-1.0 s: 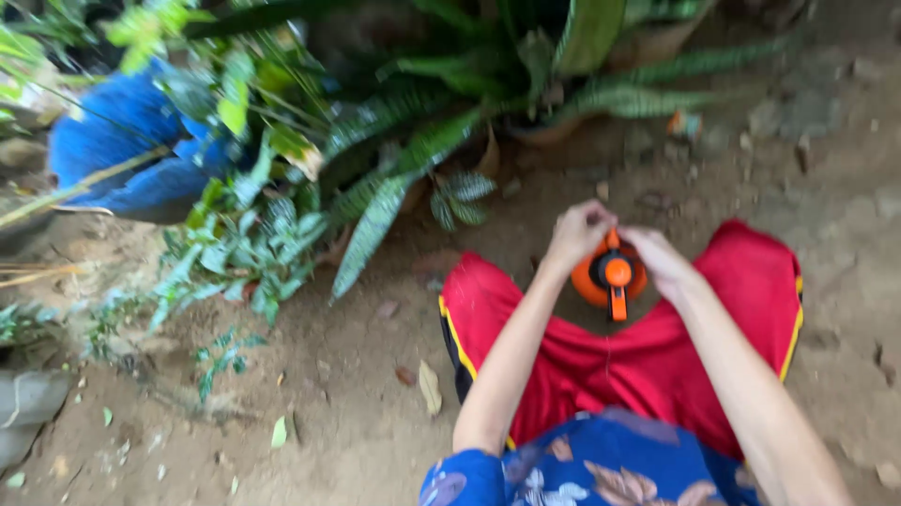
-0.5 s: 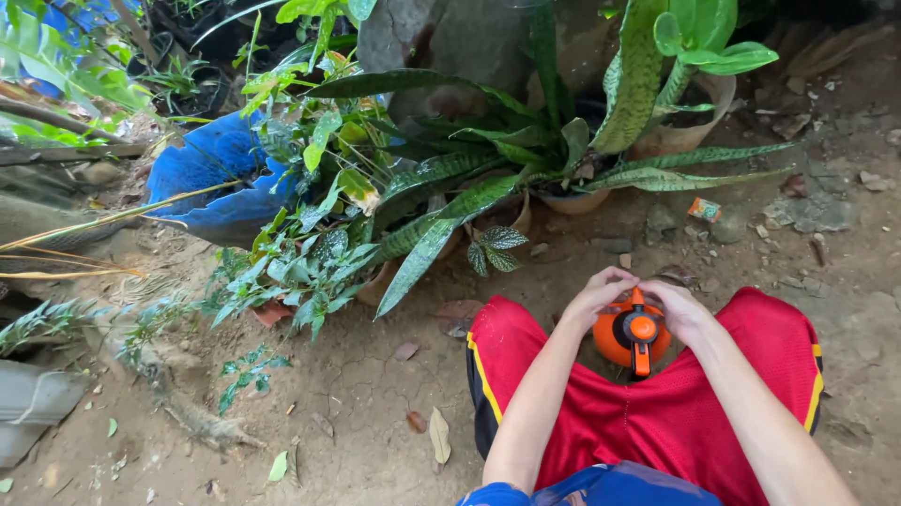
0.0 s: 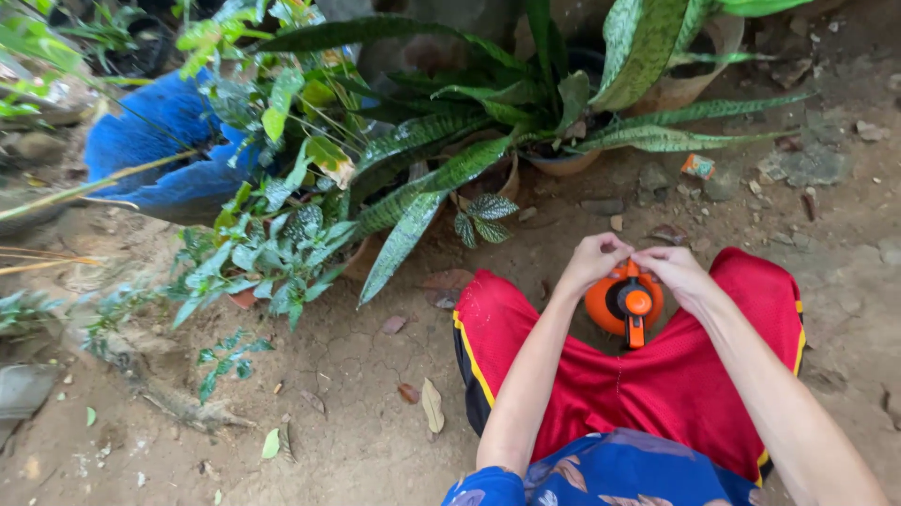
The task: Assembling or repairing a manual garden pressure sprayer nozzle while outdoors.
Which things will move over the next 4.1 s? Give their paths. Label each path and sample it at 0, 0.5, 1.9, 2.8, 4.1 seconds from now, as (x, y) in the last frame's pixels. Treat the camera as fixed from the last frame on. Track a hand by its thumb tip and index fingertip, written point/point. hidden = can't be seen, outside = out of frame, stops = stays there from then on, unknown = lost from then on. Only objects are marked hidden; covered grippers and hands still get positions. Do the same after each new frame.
left hand: (632, 247)/(631, 250) (626, 242)/(629, 245) (633, 274)/(626, 270) (627, 261)/(639, 270) (620, 253)/(628, 254)
right hand: (637, 256)/(631, 257) (635, 250)/(637, 251) (624, 253)/(626, 250) (631, 252)/(631, 253) (620, 266)/(632, 267)

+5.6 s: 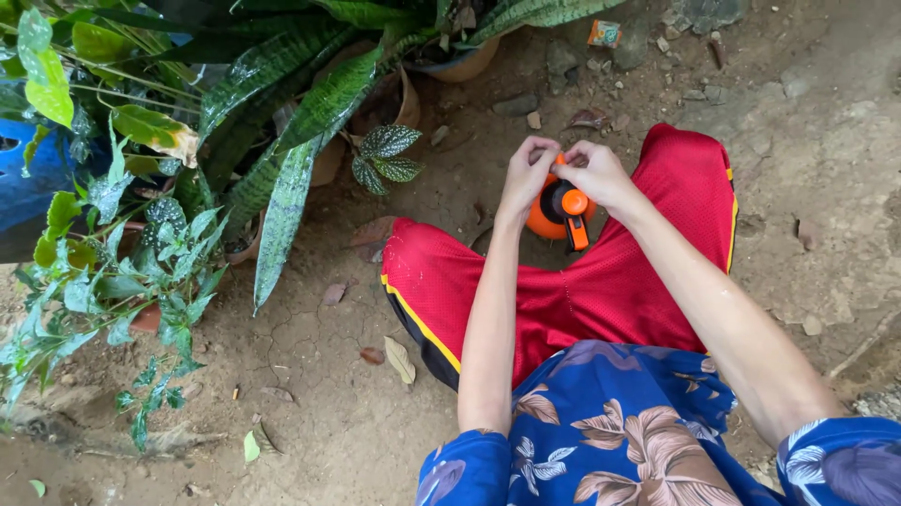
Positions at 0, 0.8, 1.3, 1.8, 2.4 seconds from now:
left hand: (556, 146)/(558, 143) (555, 143)/(562, 143) (541, 136)/(541, 131) (523, 168)/(519, 162) (474, 193)/(469, 184)
right hand: (555, 168)/(562, 163) (584, 178)/(575, 176) (597, 175)/(585, 172) (644, 195)/(657, 177) (703, 113)/(676, 108)

